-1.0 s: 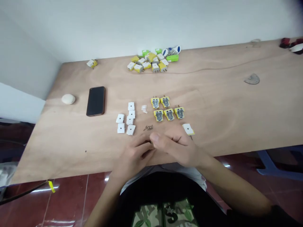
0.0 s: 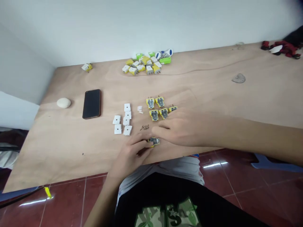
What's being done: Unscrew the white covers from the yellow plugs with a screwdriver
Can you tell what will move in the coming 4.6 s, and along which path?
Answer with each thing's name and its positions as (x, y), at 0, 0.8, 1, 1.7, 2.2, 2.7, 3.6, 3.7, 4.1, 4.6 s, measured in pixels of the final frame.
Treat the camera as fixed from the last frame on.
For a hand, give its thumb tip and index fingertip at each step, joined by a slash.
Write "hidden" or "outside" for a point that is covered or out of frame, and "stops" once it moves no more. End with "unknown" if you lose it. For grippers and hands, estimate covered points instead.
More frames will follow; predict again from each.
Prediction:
red and purple screwdriver: (159, 135) (159, 136) (159, 135) (164, 130) (167, 124) (167, 134) (166, 134) (166, 134) (163, 134) (164, 133)
right hand: (164, 128)/(163, 133) (162, 135)/(156, 140) (160, 134)/(159, 137) (160, 133)/(152, 137) (160, 128)/(159, 136) (161, 136)/(163, 144) (161, 137)/(166, 145) (161, 137)/(167, 145) (160, 137)/(163, 144) (159, 136)/(166, 143)

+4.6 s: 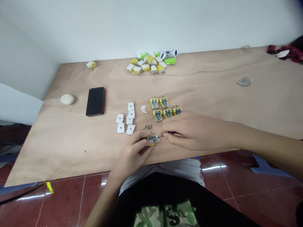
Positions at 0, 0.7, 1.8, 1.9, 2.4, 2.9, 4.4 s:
red and purple screwdriver: (169, 133) (166, 138) (161, 142) (161, 142) (162, 141) (163, 140) (165, 138)
left hand: (152, 146)/(154, 145) (152, 146)/(155, 145) (151, 145)/(153, 148) (151, 145)/(153, 148) (153, 148)/(156, 152) (154, 149)/(156, 150) (154, 149)/(157, 149)
right hand: (164, 136)/(171, 143) (164, 138)/(163, 144) (171, 141)/(174, 140) (169, 140)/(172, 140) (166, 137)/(168, 143) (173, 130)/(168, 135) (167, 138)/(169, 141)

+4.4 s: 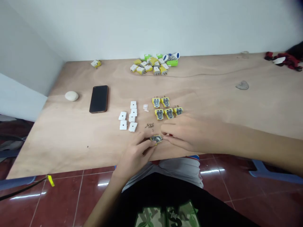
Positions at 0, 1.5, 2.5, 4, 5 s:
yellow plug with exposed insides: (157, 139) (148, 139) (151, 138) (151, 138) (158, 141)
red and purple screwdriver: (167, 135) (156, 140) (157, 133) (164, 137) (188, 127)
left hand: (155, 146)/(158, 146) (147, 143)/(147, 137) (149, 131)/(153, 130) (146, 123)/(148, 125) (154, 143)/(163, 141)
right hand: (168, 135)/(170, 139) (153, 138)/(152, 138) (157, 129)/(153, 131) (161, 131)/(157, 133) (180, 129)/(181, 122)

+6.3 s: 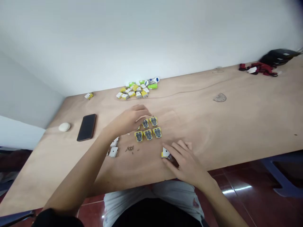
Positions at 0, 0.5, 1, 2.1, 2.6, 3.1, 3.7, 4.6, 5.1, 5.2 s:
yellow plug body: (165, 153) (144, 164) (140, 168) (135, 166) stops
white plug cover: (166, 152) (144, 163) (140, 165) (136, 165) stops
red and purple screwdriver: (171, 159) (151, 173) (128, 136) (129, 150) (128, 156) (132, 157) (127, 171) hidden hidden hidden
left hand: (146, 117)/(152, 118) (141, 171)/(137, 169) (142, 179)/(139, 166) (132, 175)/(129, 176) (132, 174)/(128, 174) (132, 177)/(129, 174) (133, 177)/(125, 173) (134, 175)/(120, 175) (134, 171)/(124, 173) (133, 172)/(123, 174)
right hand: (165, 158)/(163, 146) (143, 168)/(141, 157) (124, 129)/(117, 131) (119, 141)/(131, 148) (121, 151)/(131, 157) (128, 148)/(139, 156) (121, 159)/(136, 164) unknown

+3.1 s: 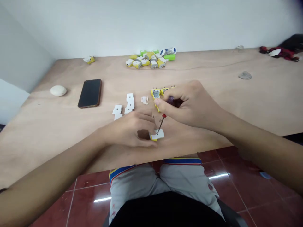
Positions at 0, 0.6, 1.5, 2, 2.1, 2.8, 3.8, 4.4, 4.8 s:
red and purple screwdriver: (164, 116) (160, 131) hidden hidden hidden (160, 128) (163, 116) (164, 115) (165, 119)
left hand: (159, 145)/(153, 142) (159, 146)/(147, 141) (159, 143)/(142, 142) (157, 140)/(145, 141) (157, 141)/(145, 142) (157, 136)/(142, 138) (159, 135)/(141, 138) (160, 135)/(140, 139) (158, 136)/(142, 138)
right hand: (159, 103)/(176, 114) (153, 114)/(171, 124) unknown

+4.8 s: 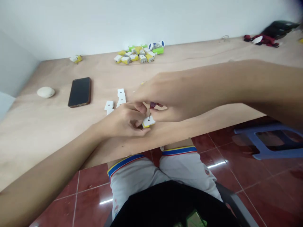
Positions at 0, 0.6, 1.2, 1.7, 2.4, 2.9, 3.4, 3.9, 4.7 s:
red and purple screwdriver: (152, 107) (152, 102) (153, 101) (153, 103) (153, 100) (154, 106) (153, 101) (156, 105) (157, 108)
left hand: (149, 126)/(133, 130) (150, 125)/(132, 130) (150, 126)/(132, 130) (150, 126)/(133, 130) (149, 126)/(133, 130) (148, 126)/(132, 129) (148, 125)/(132, 129) (147, 126)/(132, 129) (145, 130)/(135, 139)
right hand: (152, 114)/(152, 118) (152, 109)/(143, 113) (147, 104)/(159, 109) (152, 108)/(156, 115) (154, 105)/(159, 113) (158, 109)/(155, 118) (148, 106)/(156, 113) (152, 110)/(157, 116) (152, 113)/(157, 119)

